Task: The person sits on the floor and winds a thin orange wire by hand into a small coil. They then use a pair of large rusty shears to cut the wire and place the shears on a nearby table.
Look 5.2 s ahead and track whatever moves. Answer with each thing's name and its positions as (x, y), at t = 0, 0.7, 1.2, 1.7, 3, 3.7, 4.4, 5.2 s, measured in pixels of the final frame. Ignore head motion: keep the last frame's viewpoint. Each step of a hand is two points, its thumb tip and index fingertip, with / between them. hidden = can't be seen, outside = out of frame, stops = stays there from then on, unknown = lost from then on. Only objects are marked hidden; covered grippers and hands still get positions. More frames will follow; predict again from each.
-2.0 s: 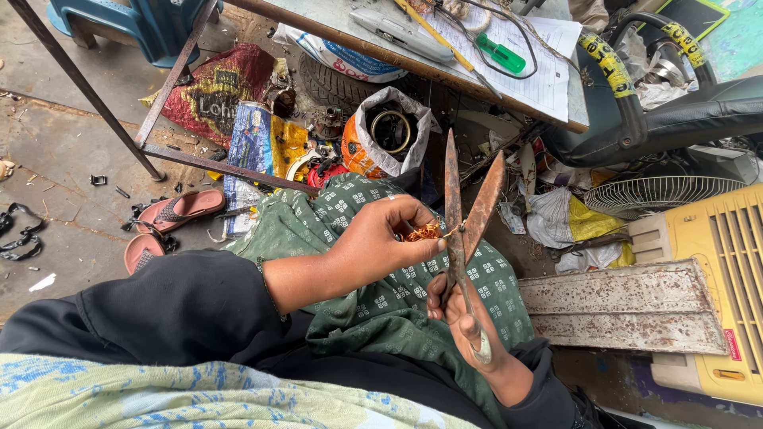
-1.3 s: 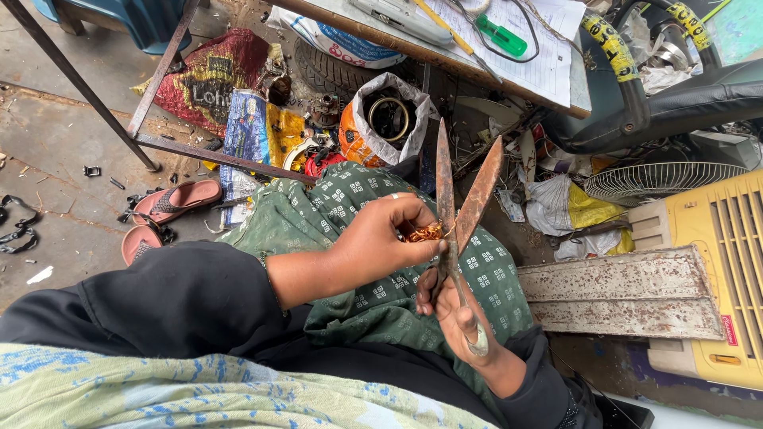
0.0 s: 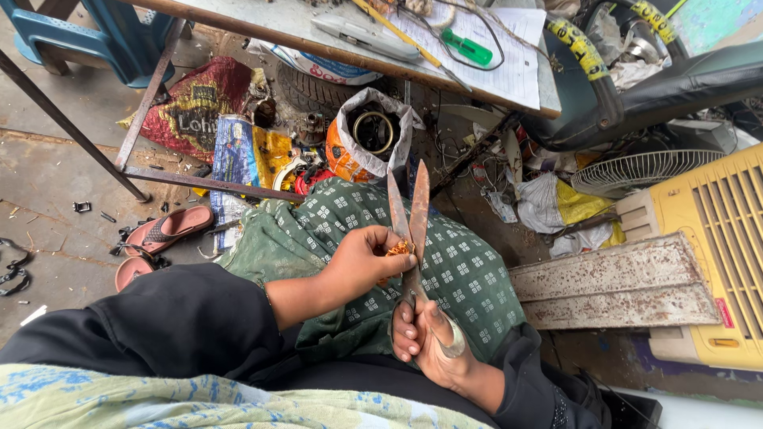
large rusty shears: (412, 265) (422, 261) (435, 274) (437, 273) (451, 278) stops
small coil of orange wire: (399, 249) (403, 252) (412, 269) (413, 272) (423, 273) stops
left hand: (414, 262)/(402, 262) (418, 264)/(403, 264) (425, 280)/(411, 279) (429, 283)/(412, 282) (433, 282)/(433, 288) (436, 283)/(436, 286) (432, 288)/(436, 283) (432, 289)/(437, 282)
right hand: (440, 301)/(410, 317) (454, 302)/(413, 310) (480, 325)/(405, 286) (476, 330)/(422, 321) (517, 345)/(414, 309) (512, 349)/(440, 330) (508, 347)/(437, 325) (497, 350)/(437, 328)

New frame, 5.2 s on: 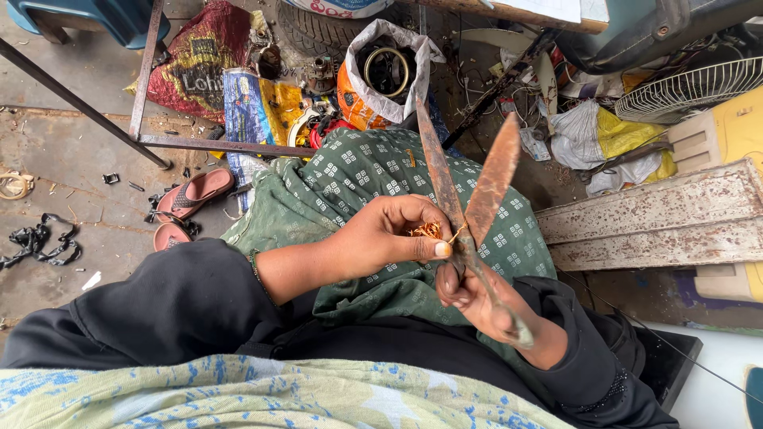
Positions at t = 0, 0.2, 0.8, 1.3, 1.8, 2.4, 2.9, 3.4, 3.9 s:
large rusty shears: (465, 238) (466, 242) (473, 245) (472, 247) (499, 220) (464, 215) (480, 206) (480, 192) (560, 104)
small coil of orange wire: (427, 232) (427, 234) (428, 240) (426, 239) (391, 178) (410, 216) (412, 226) hidden hidden
left hand: (440, 250)/(446, 242) (440, 253)/(446, 245) (446, 265)/(449, 257) (444, 261)/(446, 251) (408, 185)/(409, 182) (409, 229)/(411, 219) (410, 228)/(410, 223) (442, 61)/(453, 54) outside
right hand: (517, 313)/(451, 288) (523, 319)/(446, 283) (557, 321)/(456, 302) (557, 321)/(458, 300) (582, 290)/(480, 278) (468, 263)/(462, 263) (484, 249)/(474, 258) (482, 233)/(471, 244) (536, 171)/(539, 167)

